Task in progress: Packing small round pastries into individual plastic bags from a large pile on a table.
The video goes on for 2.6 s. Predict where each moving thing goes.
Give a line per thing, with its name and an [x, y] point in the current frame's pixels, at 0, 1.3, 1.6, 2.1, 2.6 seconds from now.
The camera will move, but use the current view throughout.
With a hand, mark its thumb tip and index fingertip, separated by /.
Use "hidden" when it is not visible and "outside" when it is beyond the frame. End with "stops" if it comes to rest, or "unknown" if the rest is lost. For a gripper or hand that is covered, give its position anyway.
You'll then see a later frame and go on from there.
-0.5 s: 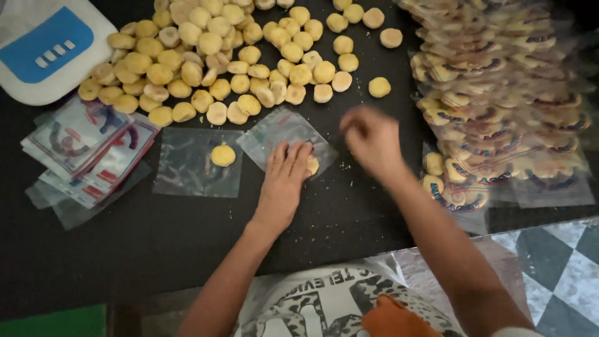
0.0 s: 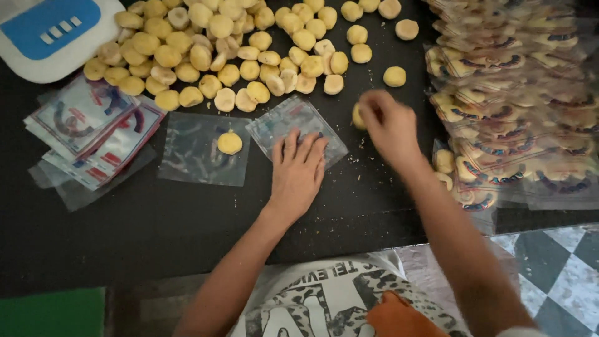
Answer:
clear printed plastic bag: [297, 137] [281, 133] [289, 140] [282, 140] [286, 136]
round yellow pastry: [361, 115] [315, 145] [314, 143] [299, 110] [285, 111]
round yellow pastry: hidden hidden [295, 152] [280, 118] [272, 125]
round yellow pastry: hidden hidden [275, 156] [259, 123] [256, 138]
round pale yellow pastry: [333, 84] [333, 84] [333, 84] [333, 84] [345, 97]
left hand: [327, 159]/[327, 139] [303, 170]/[314, 150] [284, 165]/[289, 156] [262, 157]/[271, 136] [304, 159]/[304, 139]
right hand: [359, 110]/[362, 104] [312, 159]/[320, 155] [318, 157]/[321, 154] [314, 162]/[309, 122] [340, 109]/[343, 102]

